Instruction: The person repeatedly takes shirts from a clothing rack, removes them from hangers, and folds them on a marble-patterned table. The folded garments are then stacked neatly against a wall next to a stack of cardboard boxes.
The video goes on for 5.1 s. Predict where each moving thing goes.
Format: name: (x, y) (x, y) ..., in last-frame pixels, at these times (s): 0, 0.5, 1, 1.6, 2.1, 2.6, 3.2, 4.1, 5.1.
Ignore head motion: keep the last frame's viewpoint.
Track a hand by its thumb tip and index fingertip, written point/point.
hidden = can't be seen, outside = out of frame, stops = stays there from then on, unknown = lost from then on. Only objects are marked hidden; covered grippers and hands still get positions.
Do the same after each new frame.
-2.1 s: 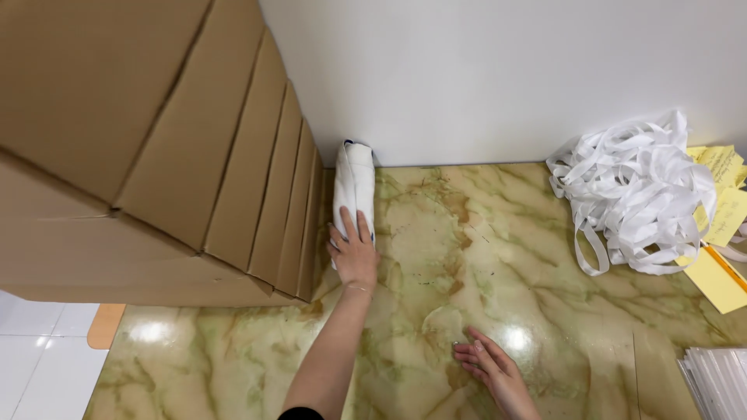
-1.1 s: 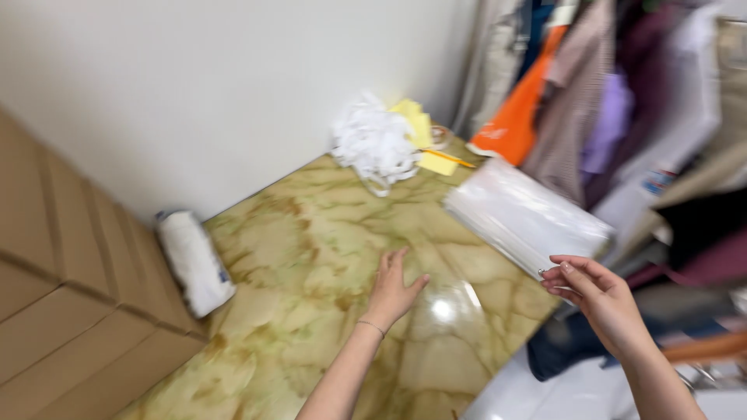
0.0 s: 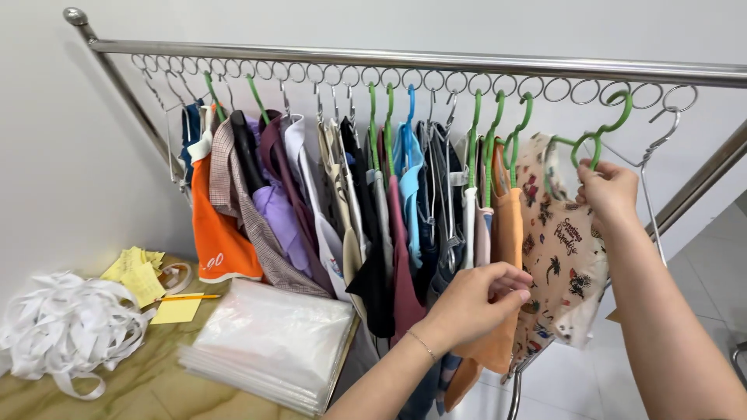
white tropical-print T-shirt: (563, 251) (572, 325) (565, 314) (522, 349) (498, 363) outside outside outside outside
green plastic hanger: (584, 157) (597, 191) (596, 259) (647, 219) (607, 195) hidden hidden hidden hidden
left hand: (526, 294)/(533, 283) (624, 267)/(593, 267) (691, 386)/(646, 376) (548, 304)/(530, 315) (518, 317)/(521, 330) outside outside unknown
right hand: (580, 167)/(580, 164) (589, 198)/(581, 193) (554, 219)/(560, 235) (635, 158)/(627, 180) (619, 202)/(627, 182) outside/(403, 411) outside outside outside

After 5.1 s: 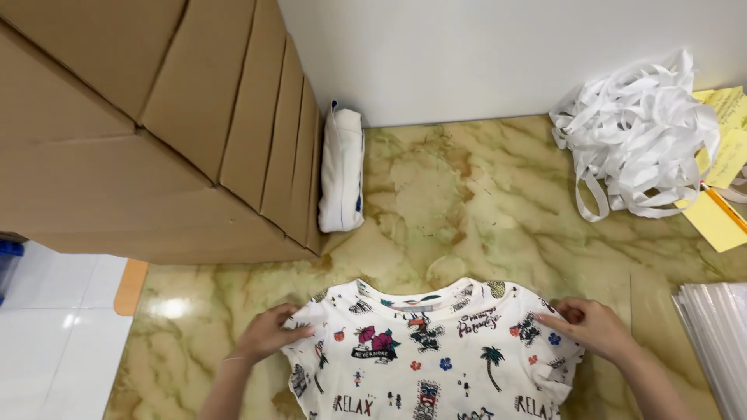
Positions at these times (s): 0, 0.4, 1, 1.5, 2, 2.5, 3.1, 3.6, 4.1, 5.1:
white tropical-print T-shirt: (430, 362) (425, 378) (423, 388) (424, 387) (427, 380) (429, 399) outside outside outside outside
left hand: (314, 330)/(305, 317) (277, 343)/(271, 355) (292, 336)/(284, 340) (358, 329)/(349, 331) (339, 311)/(336, 298) (331, 341)/(331, 326) (342, 392)/(338, 386) outside outside/(337, 413) outside/(339, 408)
right hand: (538, 316)/(566, 326) (567, 323)/(579, 336) (558, 332)/(569, 336) (486, 338)/(486, 323) (509, 300)/(512, 282) (517, 332)/(516, 308) (516, 384)/(520, 372) outside/(521, 416) (528, 404)/(519, 390) (524, 397)/(517, 361)

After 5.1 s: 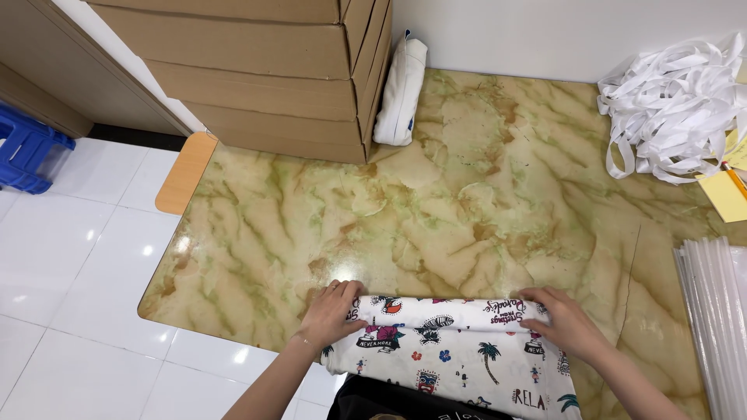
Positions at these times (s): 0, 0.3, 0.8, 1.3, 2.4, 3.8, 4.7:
white tropical-print T-shirt: (446, 348) (448, 344) (446, 343) (450, 339) (473, 349) (469, 218) (434, 84)
left hand: (365, 323)/(359, 298) (369, 322)/(362, 294) (368, 329)/(362, 304) (374, 335)/(365, 308) (385, 358)/(366, 346) (449, 281)/(460, 248) (428, 167)/(438, 137)
right hand: (522, 322)/(522, 295) (534, 308)/(530, 295) (519, 314)/(514, 290) (528, 332)/(529, 306) (454, 357)/(455, 335) (474, 236)/(480, 228) (493, 215)/(490, 208)

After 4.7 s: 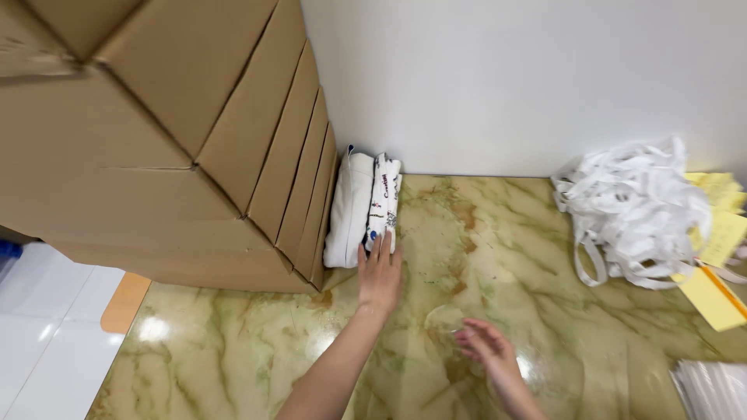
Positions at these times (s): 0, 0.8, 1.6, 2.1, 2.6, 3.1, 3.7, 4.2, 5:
white tropical-print T-shirt: (384, 204) (403, 213) stops
left hand: (392, 278)/(399, 245) outside unknown
right hand: (469, 334)/(465, 322) outside unknown

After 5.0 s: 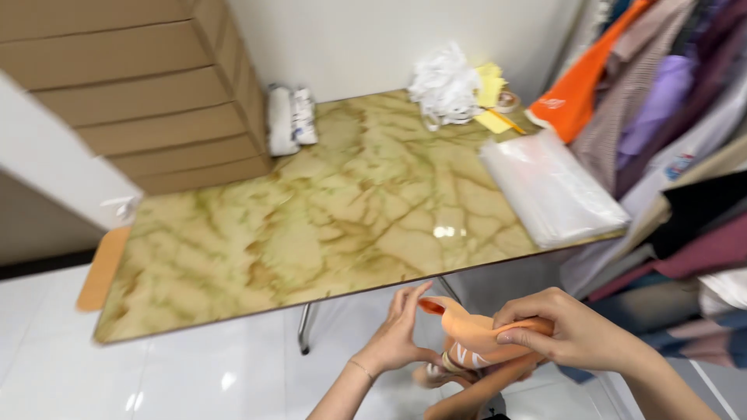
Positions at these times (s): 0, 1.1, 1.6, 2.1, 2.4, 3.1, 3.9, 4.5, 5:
light orange LOEWE T-shirt: (479, 356) (405, 349) (393, 334) (384, 342) (374, 320) (366, 194) (365, 193) (364, 212) (368, 216)
left hand: (441, 366)/(428, 283) (379, 360)/(360, 302) (379, 373)/(376, 360) (247, 365)/(251, 355) (217, 362)/(231, 337) (238, 156)/(241, 166) (281, 182)/(267, 193) (234, 222)/(228, 234) (313, 193)/(302, 200)
right hand: (499, 335)/(501, 342) (401, 306)/(397, 311) (403, 280)/(396, 278) (489, 279)/(467, 272) (531, 273)/(514, 245) (487, 132)/(486, 131) (438, 165)/(443, 173) (494, 191)/(503, 198) (489, 205)/(504, 215)

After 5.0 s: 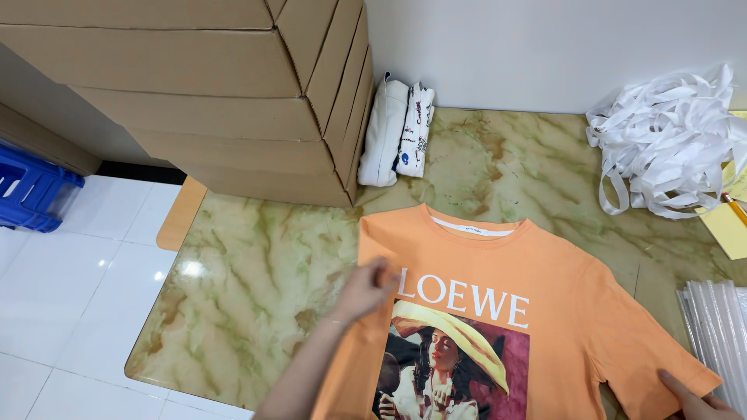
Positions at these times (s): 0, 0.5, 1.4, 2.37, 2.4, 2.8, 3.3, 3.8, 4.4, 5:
light orange LOEWE T-shirt: (461, 327) (464, 323) (455, 329) (453, 366) (453, 367) (453, 396) (455, 402) (457, 414) (459, 415) (463, 399)
left hand: (395, 278)/(379, 284) (403, 294)/(397, 304) (359, 253)/(363, 252) (365, 323)/(357, 311) (364, 318)/(358, 308) (352, 369)/(352, 351) (356, 344)/(360, 332) (358, 374)/(362, 344) (358, 389)/(357, 349) (370, 394)/(364, 376)
right hand: (658, 369)/(676, 389) (545, 325)/(553, 318) (604, 316)/(600, 314) (557, 373)/(567, 363) (559, 369)/(566, 356) outside/(574, 400) (572, 383)/(565, 364) (563, 409)/(561, 374) (560, 417)/(564, 375) outside/(575, 397)

